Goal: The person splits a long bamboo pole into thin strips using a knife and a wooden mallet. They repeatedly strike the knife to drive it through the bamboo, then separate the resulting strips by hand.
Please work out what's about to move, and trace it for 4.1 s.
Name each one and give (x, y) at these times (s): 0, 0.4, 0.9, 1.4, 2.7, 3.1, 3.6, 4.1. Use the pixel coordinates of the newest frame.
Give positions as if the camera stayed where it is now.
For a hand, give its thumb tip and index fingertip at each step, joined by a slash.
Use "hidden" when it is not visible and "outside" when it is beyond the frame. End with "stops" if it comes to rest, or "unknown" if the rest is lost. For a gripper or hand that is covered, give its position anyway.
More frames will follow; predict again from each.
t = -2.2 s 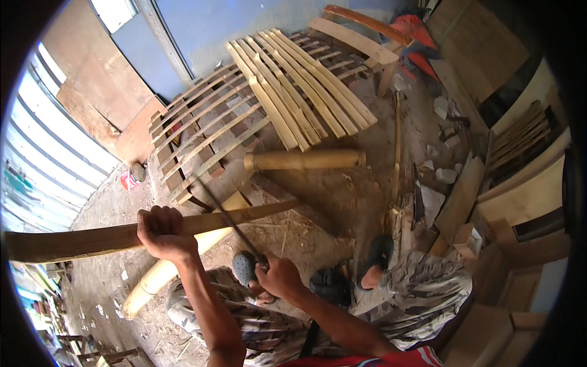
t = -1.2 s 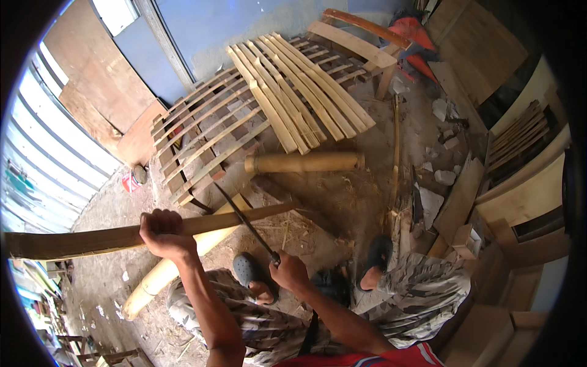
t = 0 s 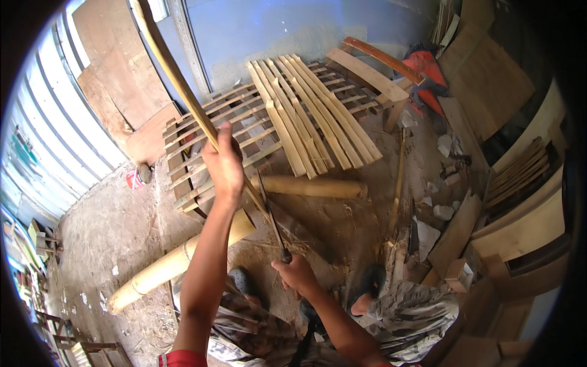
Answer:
long split bamboo strip: (211, 135) (204, 116) (197, 126) (180, 137) (172, 154) (183, 158) (188, 169) (186, 174)
long dark-bladed knife: (272, 218) (269, 205) (263, 203) (245, 205) (268, 223) (257, 210) (270, 225) (250, 218)
left hand: (224, 121)/(226, 149) (216, 102)/(219, 133) (210, 118)/(211, 140) (190, 129)/(202, 145) (184, 144)/(189, 157) (192, 149)/(196, 149) (191, 156)/(194, 167) (181, 156)/(189, 170)
right hand: (276, 263)/(283, 269) (272, 251)/(280, 259) (265, 249)/(275, 252) (260, 249)/(267, 250) (271, 265)/(278, 266) (260, 258)/(269, 258) (265, 258)/(270, 260) (258, 260)/(264, 263)

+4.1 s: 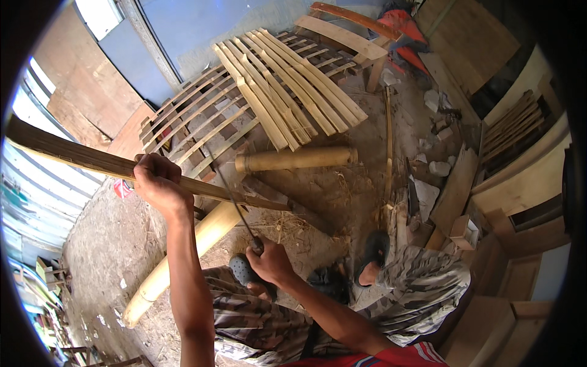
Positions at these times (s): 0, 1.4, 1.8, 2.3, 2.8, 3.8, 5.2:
long split bamboo strip: (151, 174) (166, 164) (181, 148) (184, 156) (181, 155) (193, 162) (201, 161)
long dark-bladed knife: (235, 204) (260, 181) (275, 197) (254, 193) (274, 197) (289, 223) (255, 197)
left hand: (143, 157)/(154, 169) (167, 150)/(186, 155) (192, 137)/(204, 147) (192, 140)/(204, 152) (188, 143)/(204, 155) (183, 145)/(201, 155) (166, 151)/(194, 155)
right hand: (251, 247)/(258, 249) (264, 232)/(273, 239) (282, 245)/(289, 246) (276, 241)/(283, 241) (279, 241)/(285, 243) (291, 257)/(297, 257) (275, 244)/(281, 246)

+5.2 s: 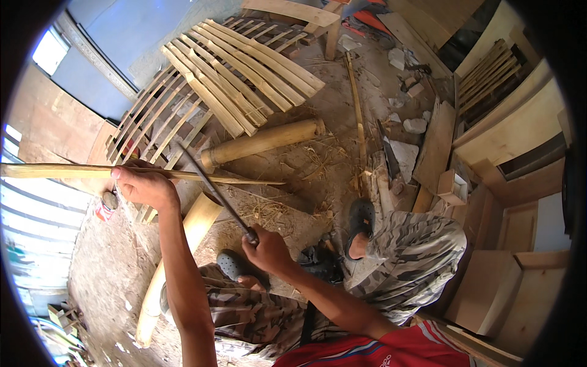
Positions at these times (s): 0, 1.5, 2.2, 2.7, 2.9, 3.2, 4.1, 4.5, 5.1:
long split bamboo strip: (147, 173) (147, 185) (152, 175) (160, 188) (160, 191) (162, 193) (168, 192) (173, 190) (176, 191)
long dark-bladed knife: (217, 194) (297, 213) (260, 203) (287, 209) (224, 201) (242, 201) (249, 205) (232, 192) (247, 201)
left hand: (111, 174)/(141, 169) (106, 186)/(136, 184) (111, 173)/(136, 172) (97, 197)/(129, 182) (96, 203)/(128, 188) (95, 206)/(129, 189) (100, 208)/(135, 189) (102, 210)/(139, 188) (102, 213)/(140, 190)
right hand: (247, 237)/(255, 237) (297, 238)/(303, 239) (269, 232)/(273, 230) (289, 234)/(295, 234) (254, 237)/(260, 234) (260, 237)/(266, 235) (269, 233)/(274, 232) (252, 233)/(258, 230) (264, 232)/(268, 231)

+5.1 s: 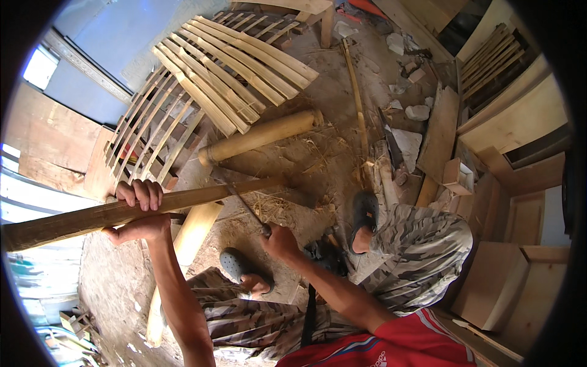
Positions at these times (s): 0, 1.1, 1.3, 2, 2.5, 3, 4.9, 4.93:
long split bamboo strip: (165, 202) (164, 205) (159, 205) (157, 208) (146, 197) (148, 204) (155, 211) (156, 211)
long dark-bladed knife: (243, 201) (230, 197) (245, 197) (292, 200) (225, 195) (223, 200) (211, 208) (212, 208)
left hand: (96, 232)/(130, 204) (95, 238)/(128, 207) (93, 234)/(125, 206) (93, 233)/(124, 208) (97, 209)/(114, 177) (99, 218)/(124, 197) (98, 229)/(127, 208) (98, 230)/(127, 209)
right hand: (262, 232)/(267, 230) (263, 231)/(267, 227) (263, 231)/(267, 226) (302, 230)/(306, 231) (258, 232)/(264, 229) (256, 236)/(262, 232) stops

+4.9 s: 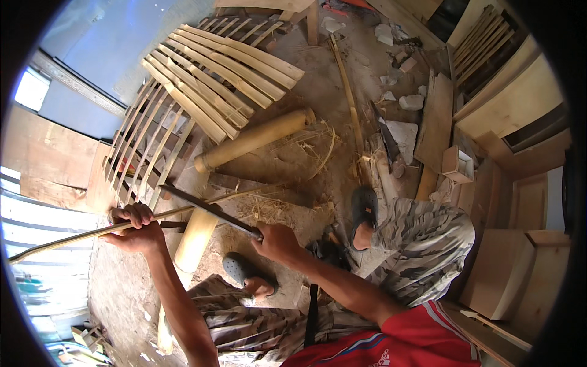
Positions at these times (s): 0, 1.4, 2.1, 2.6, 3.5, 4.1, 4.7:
long split bamboo strip: (154, 217) (140, 213) (130, 224) (135, 222) (139, 223) (142, 220) (142, 219)
long dark-bladed knife: (211, 210) (311, 200) (256, 204) (244, 199) (246, 207) (254, 202) (247, 201)
left hand: (99, 240)/(125, 218) (78, 231)/(98, 209) (72, 234)/(87, 213) (69, 234)/(87, 218) (69, 235)/(86, 220) (69, 231)/(88, 219) (66, 230)/(86, 217)
right hand: (256, 238)/(262, 232) (321, 224)/(329, 222) (274, 236)/(280, 231) (268, 232)/(273, 227) (269, 239)/(275, 236) (270, 232)/(277, 229) (273, 235)/(277, 231)

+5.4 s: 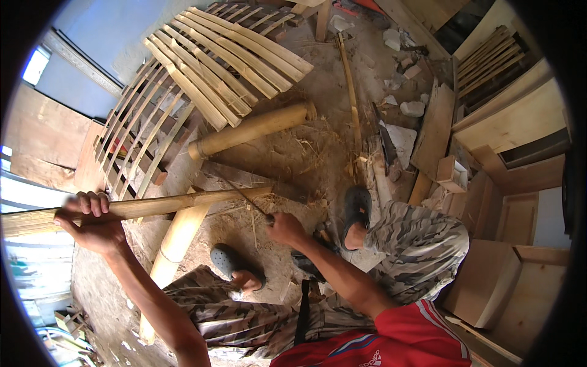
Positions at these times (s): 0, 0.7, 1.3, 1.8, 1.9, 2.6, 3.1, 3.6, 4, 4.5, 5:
long split bamboo strip: (134, 208) (126, 211) (127, 213) (131, 215) (134, 213) (132, 221) (126, 225) (125, 223) stops
long dark-bladed knife: (245, 196) (245, 201) (271, 206) (261, 205) (270, 202) (280, 215) (262, 205) (271, 201) (279, 204) (268, 208) (257, 212)
left hand: (55, 221)/(76, 207) (56, 222)/(74, 209) (59, 224)/(77, 210) (56, 224)/(75, 213) (57, 221)/(76, 210) (60, 234)/(77, 223) (60, 238)/(77, 225) (60, 235)/(78, 224) (60, 235)/(78, 222) (59, 229)/(79, 215) (57, 231)/(77, 217)
right hand: (267, 228)/(273, 226) (266, 229)/(272, 226) (281, 231)/(289, 230) (279, 236)/(287, 234) (280, 234)/(287, 232) (281, 234)/(288, 234) (282, 236)/(288, 234) (278, 232)/(284, 233) (286, 233)/(291, 232) (278, 230)/(283, 229) (268, 237)/(274, 235)

